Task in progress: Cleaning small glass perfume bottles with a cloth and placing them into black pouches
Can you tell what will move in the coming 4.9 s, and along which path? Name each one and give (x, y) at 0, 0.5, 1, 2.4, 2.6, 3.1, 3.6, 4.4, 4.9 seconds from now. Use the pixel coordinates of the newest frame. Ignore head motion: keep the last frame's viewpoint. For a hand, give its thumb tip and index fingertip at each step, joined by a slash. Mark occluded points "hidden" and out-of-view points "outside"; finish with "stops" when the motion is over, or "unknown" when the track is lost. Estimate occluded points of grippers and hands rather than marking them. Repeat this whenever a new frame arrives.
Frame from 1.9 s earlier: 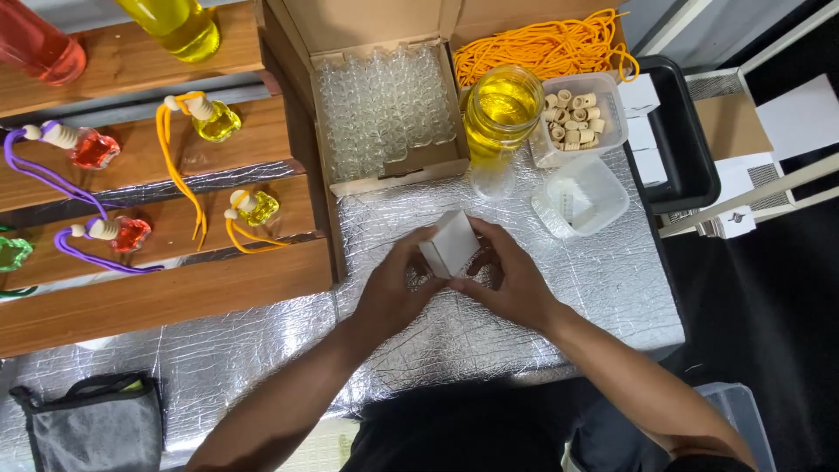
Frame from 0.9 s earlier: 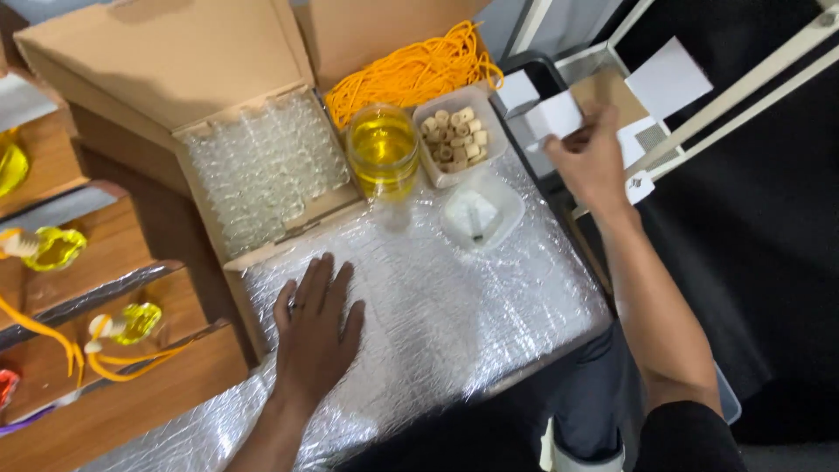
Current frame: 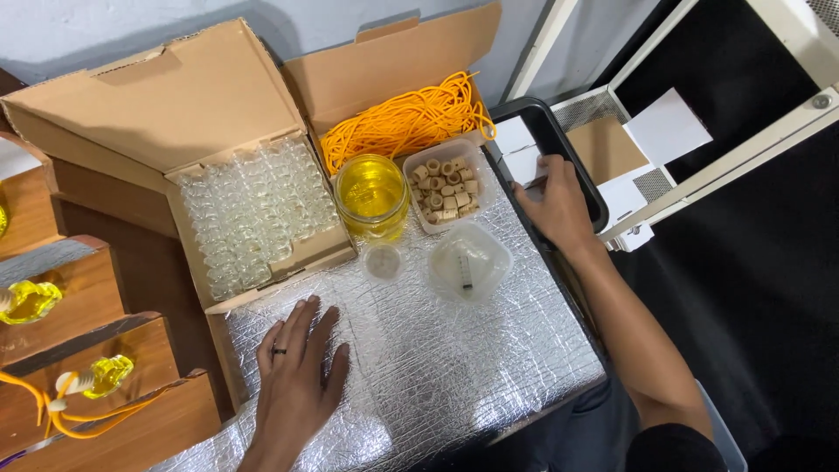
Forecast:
small clear glass bottle: hidden hidden hidden hidden (271, 310) (316, 329) (321, 324) (318, 320) (321, 316)
left hand: (345, 352)/(335, 312) (344, 351)/(335, 313) (330, 338)/(337, 318) (311, 345)/(320, 329) (297, 351)/(287, 318) (311, 342)/(310, 323) (313, 338)/(305, 308) (307, 335)/(304, 310) (317, 335)/(312, 311)
right hand: (513, 186)/(536, 166) (514, 187)/(536, 166) (599, 173)/(599, 166) (297, 230)/(301, 232) (298, 298)/(277, 310) (321, 335)/(311, 317) (337, 322)/(322, 317) (337, 315)/(318, 318) (334, 328)/(328, 309)

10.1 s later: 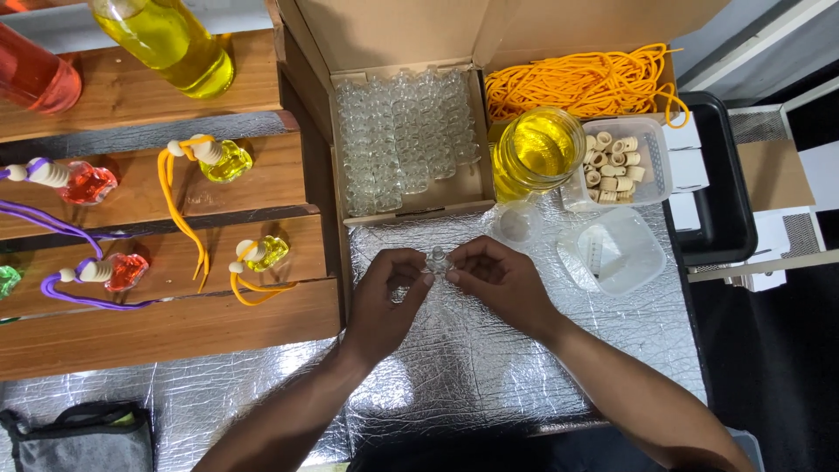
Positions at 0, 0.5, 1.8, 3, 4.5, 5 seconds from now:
small clear glass bottle: (438, 264) (429, 272) (444, 263) (442, 270) (449, 332) (470, 276)
dark grey cloth with black trim: (81, 441) (81, 441) (81, 441) (226, 424) (451, 324) (462, 311)
left hand: (428, 278)/(422, 258) (443, 287)/(424, 259) (428, 386)/(453, 400) (318, 432)/(282, 388) (435, 288)/(400, 277) (433, 288)/(407, 293)
right hand: (451, 282)/(450, 263) (443, 289)/(437, 273) (458, 268)/(449, 247) (455, 277)/(449, 261) (454, 320)/(448, 320) (481, 268)/(469, 258)

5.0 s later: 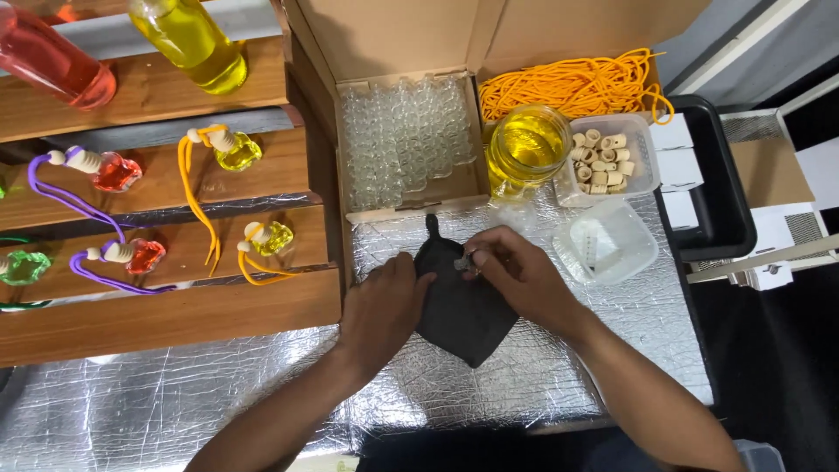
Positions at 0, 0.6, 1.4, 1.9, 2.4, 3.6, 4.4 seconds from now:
small clear glass bottle: (465, 264) (456, 263) (457, 266) (447, 272) stops
dark grey cloth with black trim: (461, 305) (454, 290) (458, 300) (456, 308) (460, 303) (464, 296) (456, 299)
left hand: (431, 277)/(407, 284) (425, 279)/(414, 288) (443, 282)/(443, 266) (448, 286)/(450, 284) (443, 292)/(445, 289) stops
right hand: (475, 255)/(464, 247) (465, 254)/(452, 248) (465, 271)/(461, 248) (471, 271)/(445, 245) (464, 273)/(455, 254) (464, 271)/(456, 253) (469, 275)/(439, 254)

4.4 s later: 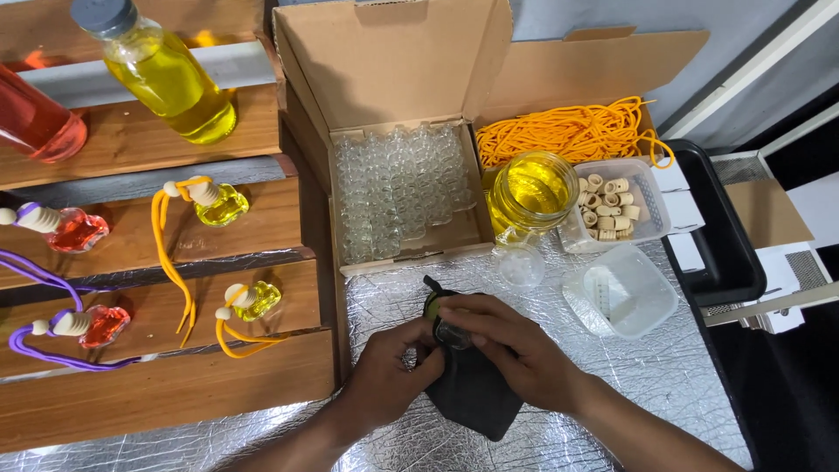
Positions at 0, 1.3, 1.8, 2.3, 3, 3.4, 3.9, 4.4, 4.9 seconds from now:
right hand: (477, 336)/(443, 313) (474, 333)/(462, 320) (477, 325)/(455, 299) (466, 342)/(456, 313) (472, 342)/(462, 326) (470, 343)/(471, 328) (473, 338)/(469, 319) (477, 331)/(459, 305) (472, 333)/(450, 306)

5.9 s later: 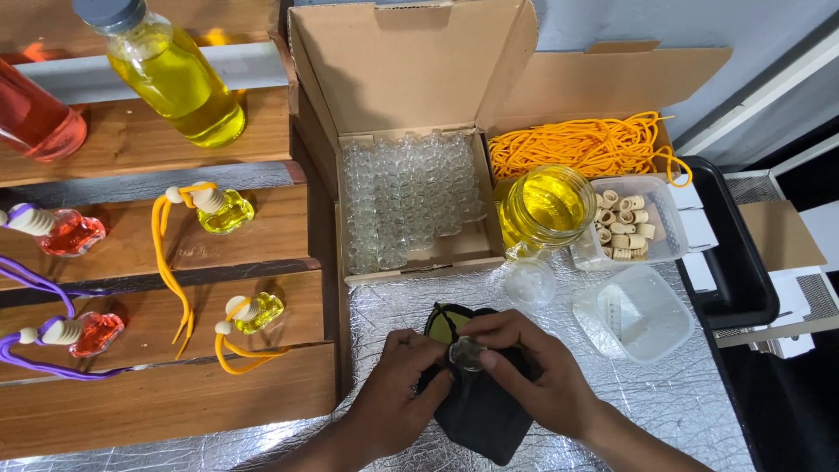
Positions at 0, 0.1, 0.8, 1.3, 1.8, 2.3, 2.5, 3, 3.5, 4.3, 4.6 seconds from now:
small clear glass bottle: (465, 354) (462, 360) (458, 363) (458, 358) (461, 354) (459, 362) (454, 360) (460, 358) (467, 359) (498, 371) (467, 366)
left hand: (448, 374)/(457, 373) (441, 374)/(456, 371) (434, 371)/(456, 361) (435, 372)/(454, 362) (434, 370)/(452, 353) (428, 376)/(454, 348) (429, 374)/(456, 352) (432, 374)/(453, 366) (437, 372)/(455, 365) (427, 353)/(444, 331) (430, 345)/(450, 333)
right hand: (487, 355)/(479, 351) (478, 369)/(486, 368) (482, 376)/(453, 344) (481, 368)/(459, 331) (474, 373)/(468, 338) (472, 387)/(454, 343) (477, 377)/(456, 337) (472, 388)/(464, 338) (476, 371)/(481, 351) (505, 375)/(501, 343) (478, 365)/(476, 353)

